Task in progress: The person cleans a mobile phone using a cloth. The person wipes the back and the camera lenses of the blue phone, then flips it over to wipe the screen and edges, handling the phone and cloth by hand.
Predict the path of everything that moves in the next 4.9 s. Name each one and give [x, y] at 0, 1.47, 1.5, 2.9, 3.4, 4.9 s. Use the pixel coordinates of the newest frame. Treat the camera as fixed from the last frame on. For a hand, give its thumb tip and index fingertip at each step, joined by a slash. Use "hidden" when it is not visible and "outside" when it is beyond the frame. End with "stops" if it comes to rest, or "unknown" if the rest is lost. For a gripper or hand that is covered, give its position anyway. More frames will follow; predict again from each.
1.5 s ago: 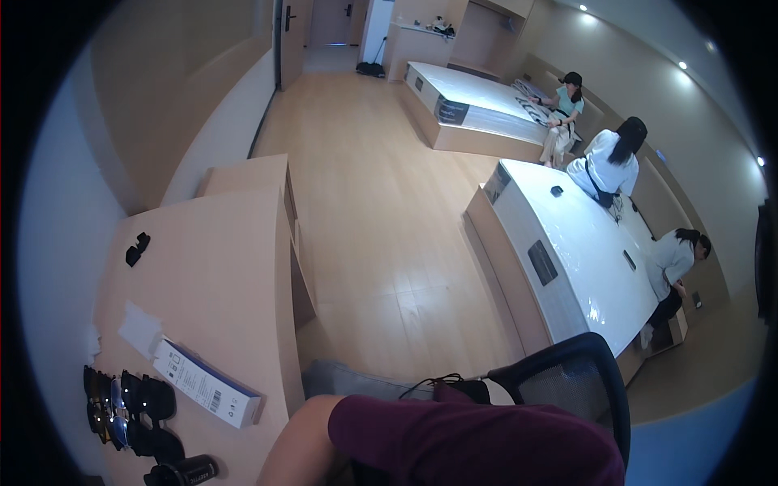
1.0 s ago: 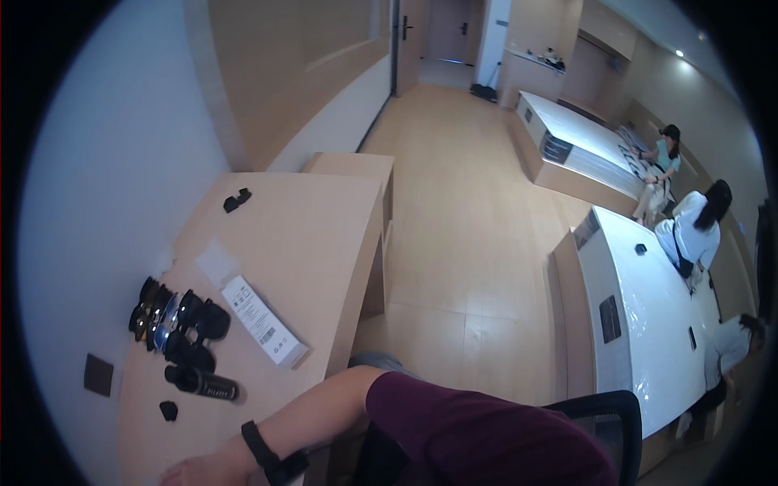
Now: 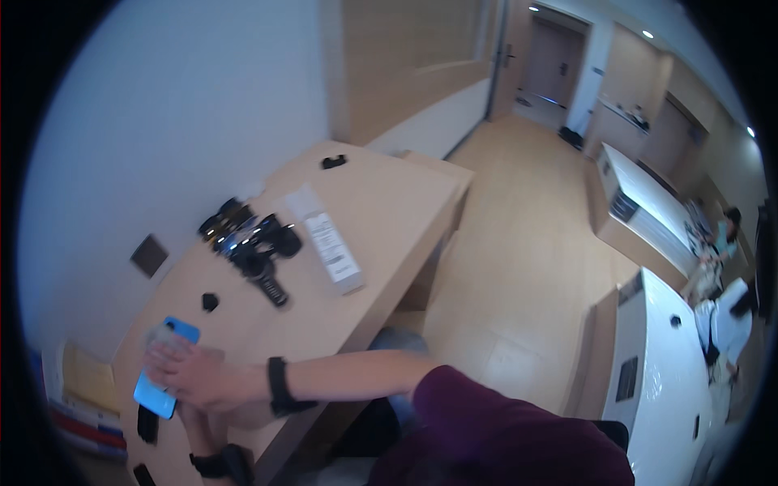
blue mobile phone: [165, 368] [178, 380] [178, 381] [195, 369] hidden [202, 374]
grey cleaning cloth: [163, 340] [181, 344] [181, 344] [168, 347] [179, 367] [180, 339]
left hand: [196, 383]/[169, 363] [203, 357]/[168, 339] [203, 358]/[167, 340] [216, 373]/[181, 339] [206, 371]/[185, 344] [212, 384]/[190, 349]
right hand: [175, 394]/[150, 370] [196, 360]/[170, 348] [197, 359]/[171, 346] [180, 366]/[163, 361] [201, 387]/[179, 401] [190, 353]/[165, 349]

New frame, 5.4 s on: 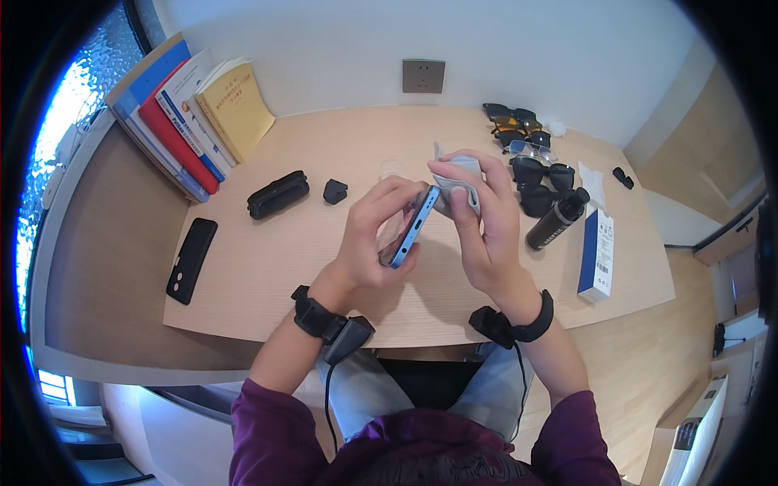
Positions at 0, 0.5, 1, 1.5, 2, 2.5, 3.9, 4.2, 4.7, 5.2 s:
blue mobile phone: [411, 227] [408, 246] [407, 204] [418, 195] [418, 221] [380, 189] [372, 187] [382, 183] [380, 185] [369, 187]
grey cleaning cloth: [457, 182] [455, 201] [448, 211] [464, 202] [453, 184] [438, 198] [443, 207] [463, 183] [448, 188] [441, 188]
left hand: [409, 243]/[427, 192] [411, 255]/[425, 196] [422, 227]/[408, 168] [434, 231]/[406, 170] [441, 230]/[423, 157] [380, 160]/[386, 161] [360, 188]/[369, 141] [329, 161]/[347, 135] [358, 165]/[353, 167] [344, 164]/[340, 167]
right hand: [450, 191]/[434, 170] [444, 218]/[424, 189] [421, 238]/[411, 194] [437, 207]/[438, 166] [427, 186]/[433, 148] [430, 188]/[432, 168] [414, 242]/[427, 173] [431, 212]/[446, 162] [428, 200]/[433, 158] [416, 206]/[404, 180]

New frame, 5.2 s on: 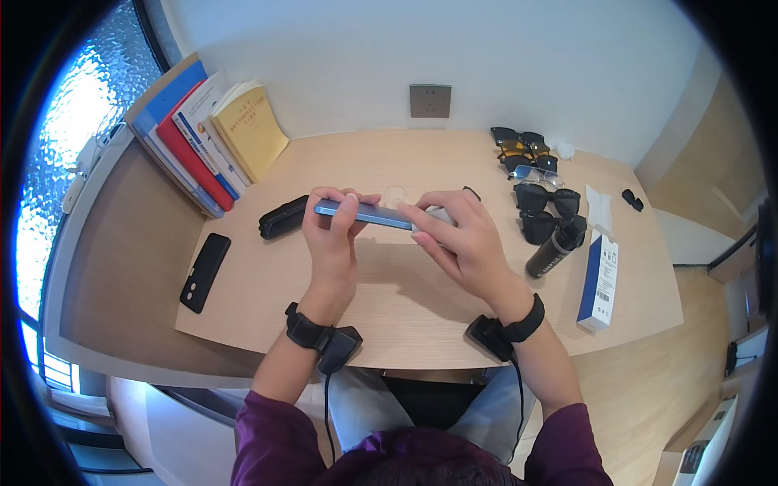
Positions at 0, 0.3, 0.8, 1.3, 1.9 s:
blue mobile phone: [371, 215] [361, 206] [337, 246] [375, 288] [373, 274]
grey cleaning cloth: [438, 219] [456, 221] [442, 233] [449, 241] [451, 229]
left hand: [346, 193]/[344, 195] [323, 182]/[321, 195] [353, 223]/[344, 183] [417, 317]/[436, 271] [415, 314]/[430, 270]
right hand: [413, 236]/[402, 211] [442, 211]/[439, 194] [432, 256]/[430, 233] [449, 258]/[443, 240] [442, 274]/[434, 258]

